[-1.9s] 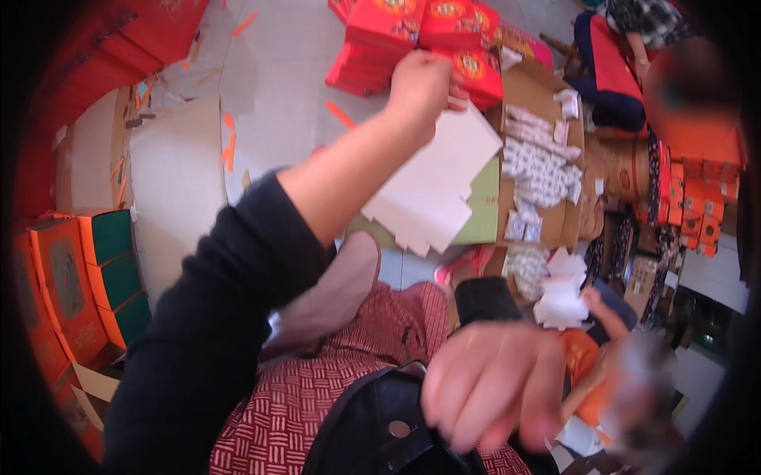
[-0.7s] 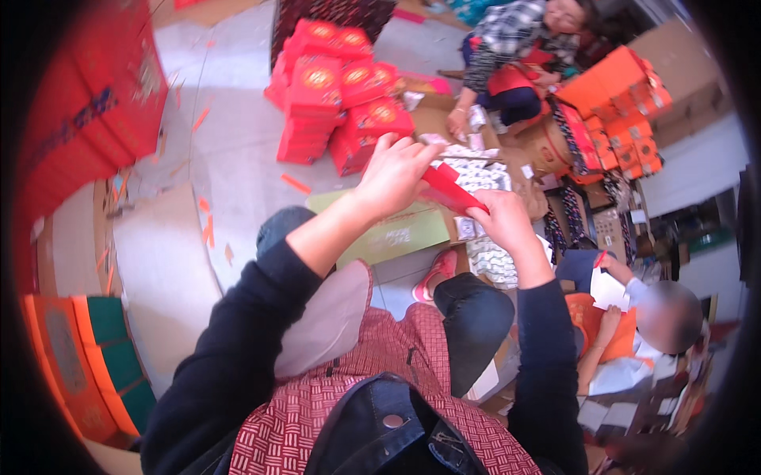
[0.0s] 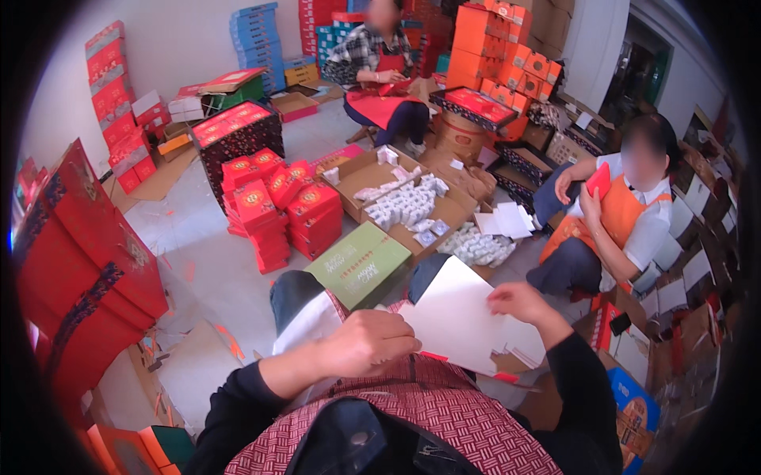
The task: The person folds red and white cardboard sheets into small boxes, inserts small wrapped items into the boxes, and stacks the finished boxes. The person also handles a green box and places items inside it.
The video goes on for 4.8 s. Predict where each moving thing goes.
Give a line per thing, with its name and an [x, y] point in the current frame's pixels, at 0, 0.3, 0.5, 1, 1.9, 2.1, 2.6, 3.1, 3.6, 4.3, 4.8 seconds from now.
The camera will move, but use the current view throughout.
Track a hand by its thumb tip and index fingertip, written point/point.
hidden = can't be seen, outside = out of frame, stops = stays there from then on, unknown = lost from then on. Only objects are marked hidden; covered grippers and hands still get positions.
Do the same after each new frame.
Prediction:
red and white cardboard box: [461, 318] [485, 274] [483, 287] [478, 257] [467, 275] [477, 261] [461, 306] [469, 314] [450, 300] [445, 305] [438, 307]
left hand: [399, 344]/[410, 342] [439, 308]/[452, 297] [422, 313]/[441, 307] [447, 272]/[447, 268] [419, 258]/[432, 247] [426, 243]/[433, 236] [437, 288]/[435, 271] [444, 309]/[443, 302] [431, 293]/[429, 286] [426, 294]/[418, 283] [420, 290]/[421, 290]
right hand: [500, 292]/[497, 294] [577, 271]/[565, 262] [585, 246]/[569, 250] [550, 297]/[544, 295] [502, 283]/[497, 276] [502, 272]/[497, 266] [491, 288]/[487, 282] [471, 283]/[466, 290] [452, 285]/[443, 270] [443, 277]/[431, 270] [437, 283]/[423, 276]

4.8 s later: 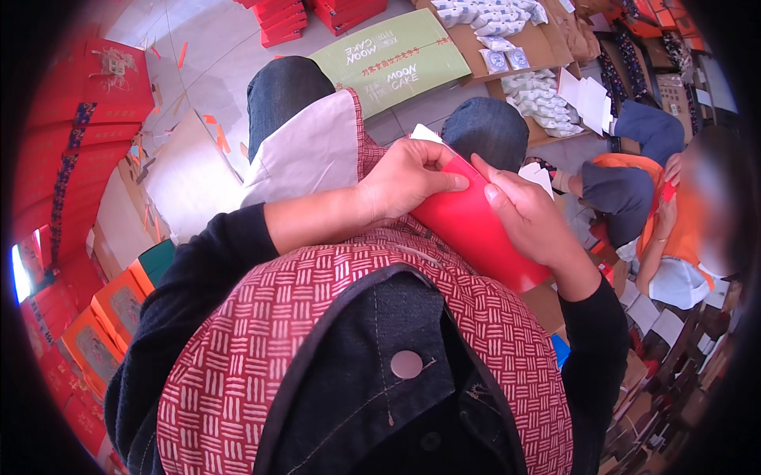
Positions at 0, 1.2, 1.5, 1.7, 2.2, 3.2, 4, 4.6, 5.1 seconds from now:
red and white cardboard box: [476, 223] [456, 210] [489, 158] [517, 151] [500, 100] [503, 101] [514, 122] [496, 158] [487, 154]
left hand: [465, 181]/[467, 178] [456, 157]/[455, 160] [503, 87]/[497, 84] [573, 114]/[572, 80] [495, 141]/[492, 136] [498, 149]/[497, 145] [484, 207]/[481, 205] [516, 101]/[522, 69] [507, 76]/[513, 81]
right hand: [495, 190]/[480, 158] [485, 210]/[470, 161] [530, 213]/[549, 143] [532, 175]/[553, 142] [540, 152]/[534, 128] [523, 165]/[533, 144] [518, 169]/[550, 144] [573, 152]/[574, 130] [555, 141]/[554, 130]

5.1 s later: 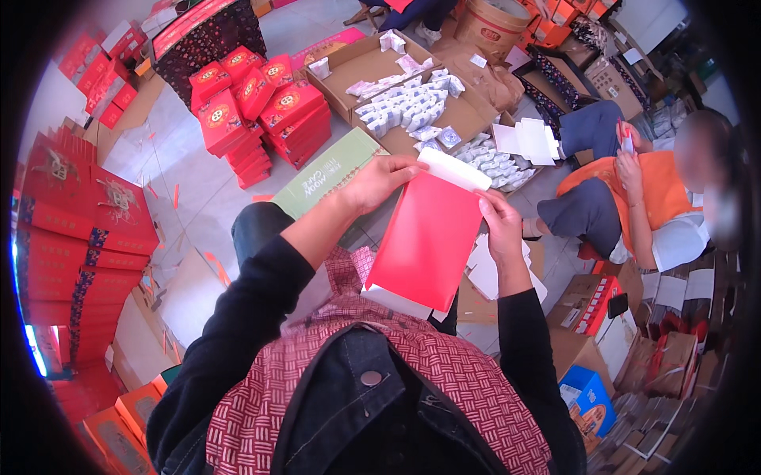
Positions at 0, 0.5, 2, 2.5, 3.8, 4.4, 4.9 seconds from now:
red and white cardboard box: [426, 237] [439, 245] [431, 246] [425, 247] [423, 246] [337, 164] [325, 145]
left hand: [417, 168]/[426, 169] [430, 179]/[442, 177] [420, 183]/[428, 176] [417, 181]/[423, 178] [416, 179]/[420, 178] [299, 126]/[304, 111] [273, 131]/[277, 130]
right hand: [481, 201]/[479, 191] [465, 170]/[463, 174] [488, 194]/[478, 184] [473, 193]/[470, 186] [477, 208]/[475, 196] [469, 158]/[466, 155] [428, 162]/[438, 154]

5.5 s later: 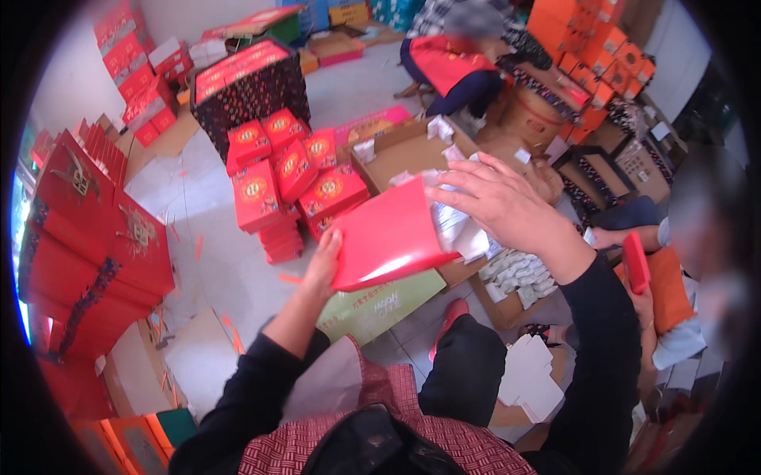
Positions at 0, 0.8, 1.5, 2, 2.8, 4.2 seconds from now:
red and white cardboard box: [386, 237] [465, 427] [467, 405] [469, 409] [461, 411] [456, 429]
left hand: [336, 230]/[343, 223] [451, 393]/[460, 356] [472, 347]/[484, 346] [469, 354]/[478, 352] [456, 356]/[472, 348] [479, 386]/[478, 348]
right hand: [481, 205]/[448, 181] [510, 407]/[532, 376] [516, 371]/[512, 359] [556, 337]/[540, 329] [520, 369]/[517, 361] [486, 370]/[480, 360]

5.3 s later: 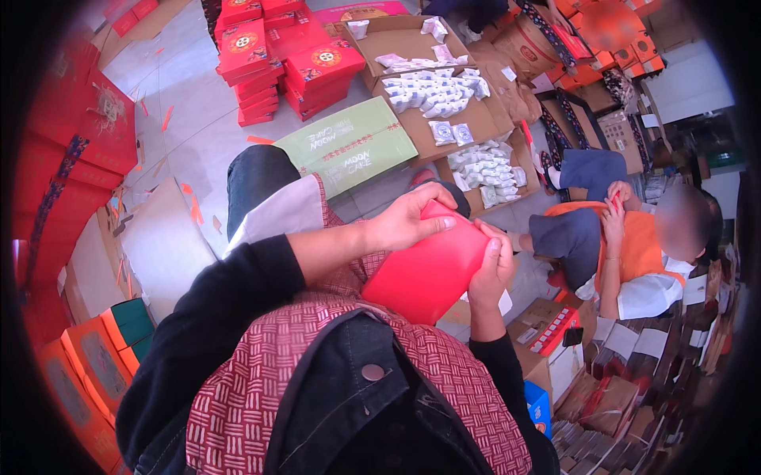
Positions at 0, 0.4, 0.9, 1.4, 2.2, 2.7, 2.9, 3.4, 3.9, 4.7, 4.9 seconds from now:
red and white cardboard box: [426, 268] [422, 271] [434, 130] [307, 30] [298, 30] stops
green mooncake carton: [345, 147] [345, 147] [345, 147] [345, 147] [340, 155] [335, 169] [335, 194] [371, 170] [369, 167] [376, 176] [380, 193]
left hand: [449, 224]/[452, 204] [440, 210]/[443, 211] [363, 121]/[382, 143] [296, 70]/[303, 69] [292, 71]/[297, 69] [280, 192]/[264, 179] [288, 184]/[272, 171] [333, 156]/[329, 142] [356, 213]/[345, 210] [331, 220]/[330, 220] [333, 178]/[319, 188]
right hand: [497, 239]/[481, 226] [496, 240]/[485, 219] [426, 160]/[426, 140] [314, 31]/[314, 35] [399, 157]/[415, 145] [397, 191]/[409, 187] [388, 233]/[396, 234] [391, 235]/[393, 242] [416, 214]/[425, 207] [417, 199]/[420, 199] [424, 170]/[428, 173]

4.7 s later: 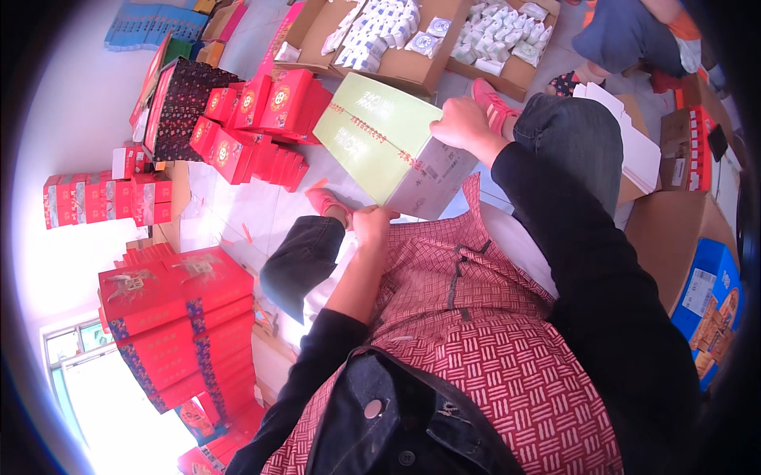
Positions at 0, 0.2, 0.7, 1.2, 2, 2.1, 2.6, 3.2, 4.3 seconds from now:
green mooncake carton: [390, 142] [394, 156] [333, 122] [310, 130] [309, 179] [307, 180] [304, 184] [304, 151] [317, 152]
left hand: [389, 212]/[392, 211] [347, 182]/[348, 199] [303, 127]/[297, 134] [304, 125]/[292, 133] [354, 117]/[325, 146] [343, 116]/[319, 140] [340, 115]/[315, 139] [319, 114]/[312, 124] [332, 110]/[331, 116]
right hand: [442, 126]/[450, 122] [407, 100]/[419, 96] [347, 56]/[366, 56] [346, 50]/[370, 53] [364, 39]/[385, 36] [363, 34]/[383, 34] [361, 34]/[381, 35] [354, 79]/[365, 47] [358, 107]/[383, 45]

